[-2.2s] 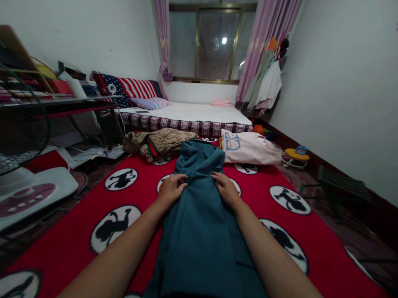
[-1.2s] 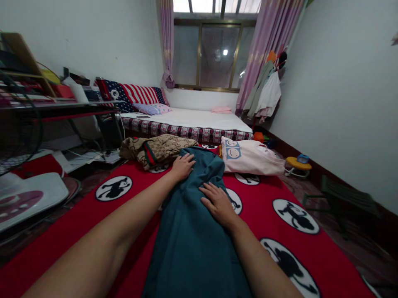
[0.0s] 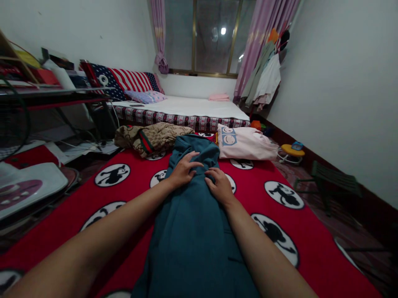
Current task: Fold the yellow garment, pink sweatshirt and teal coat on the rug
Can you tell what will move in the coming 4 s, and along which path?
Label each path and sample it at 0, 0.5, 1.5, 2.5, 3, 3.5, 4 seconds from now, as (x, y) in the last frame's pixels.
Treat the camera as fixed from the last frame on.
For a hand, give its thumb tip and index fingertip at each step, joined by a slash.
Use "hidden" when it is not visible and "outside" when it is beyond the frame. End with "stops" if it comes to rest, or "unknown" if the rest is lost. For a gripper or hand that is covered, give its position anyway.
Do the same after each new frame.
teal coat: (195, 212) (193, 228) (197, 157) (194, 231) (193, 213) (194, 211) (193, 219)
left hand: (194, 170)/(203, 164) (148, 233)/(175, 235) (175, 153)/(175, 160) (168, 201)/(164, 184) (179, 179)/(172, 161) (180, 165)/(171, 162) (188, 174)/(190, 163)
right hand: (206, 177)/(204, 173) (218, 197)/(207, 189) (216, 150)/(217, 149) (221, 189)/(224, 175) (206, 178)/(202, 168) (193, 171)/(201, 176) (217, 164)/(217, 174)

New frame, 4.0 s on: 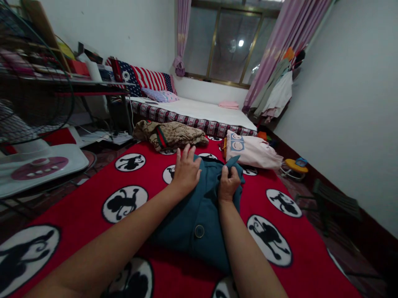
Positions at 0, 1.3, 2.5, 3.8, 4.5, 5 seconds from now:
left hand: (200, 170)/(202, 161) (198, 176)/(202, 168) (195, 187)/(216, 181) (184, 168)/(182, 155) (203, 182)/(207, 170) (205, 183)/(205, 181)
right hand: (227, 165)/(226, 174) (212, 165)/(209, 164) (221, 158)/(217, 159) (210, 167)/(210, 165) (221, 167)/(224, 155) (237, 172)/(241, 171)

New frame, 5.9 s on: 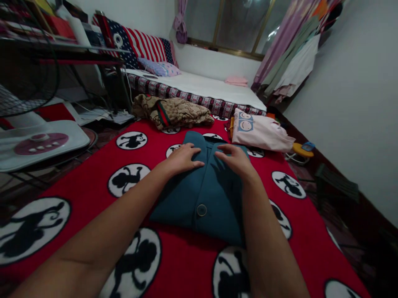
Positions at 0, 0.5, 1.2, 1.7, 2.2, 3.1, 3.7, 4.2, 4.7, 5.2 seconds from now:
teal coat: (203, 187) (203, 189) (206, 190) (206, 190) (208, 182) (211, 162) (212, 159) (228, 173) (222, 174) (210, 174)
left hand: (203, 164)/(200, 150) (195, 150)/(190, 141) (197, 147)/(191, 145) (195, 151)/(191, 144) (201, 135)/(196, 132) (178, 166)/(186, 168) (179, 173)/(190, 166) (231, 217)/(233, 203) (196, 145)/(191, 132) (178, 156)/(182, 145)
right hand: (215, 154)/(216, 148) (224, 153)/(222, 151) (231, 157)/(233, 154) (228, 156)/(234, 147) (234, 144)/(237, 140) (248, 191)/(236, 176) (240, 186)/(231, 175) (268, 178)/(265, 178) (237, 178)/(260, 167) (236, 176)/(235, 164)

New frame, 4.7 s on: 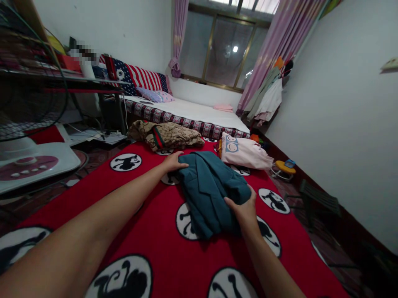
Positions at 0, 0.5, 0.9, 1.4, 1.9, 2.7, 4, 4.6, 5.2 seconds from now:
teal coat: (213, 192) (202, 193) (199, 193) (195, 189) (194, 189) (196, 190) (195, 198) (197, 203) (253, 133)
left hand: (188, 165)/(184, 153) (171, 176)/(175, 165) (166, 215)/(169, 214) (210, 221)/(216, 207) (217, 219)/(220, 202) (218, 216)/(223, 213) (169, 175)/(160, 166) (171, 193)/(187, 184) (231, 124)/(232, 110)
right hand: (226, 196)/(246, 184) (226, 194)/(224, 182) (233, 175)/(236, 161) (246, 215)/(244, 214) (238, 225)/(242, 215) (255, 203)/(249, 199) (238, 194)/(246, 187) (224, 205)/(221, 190) (272, 135)/(281, 125)

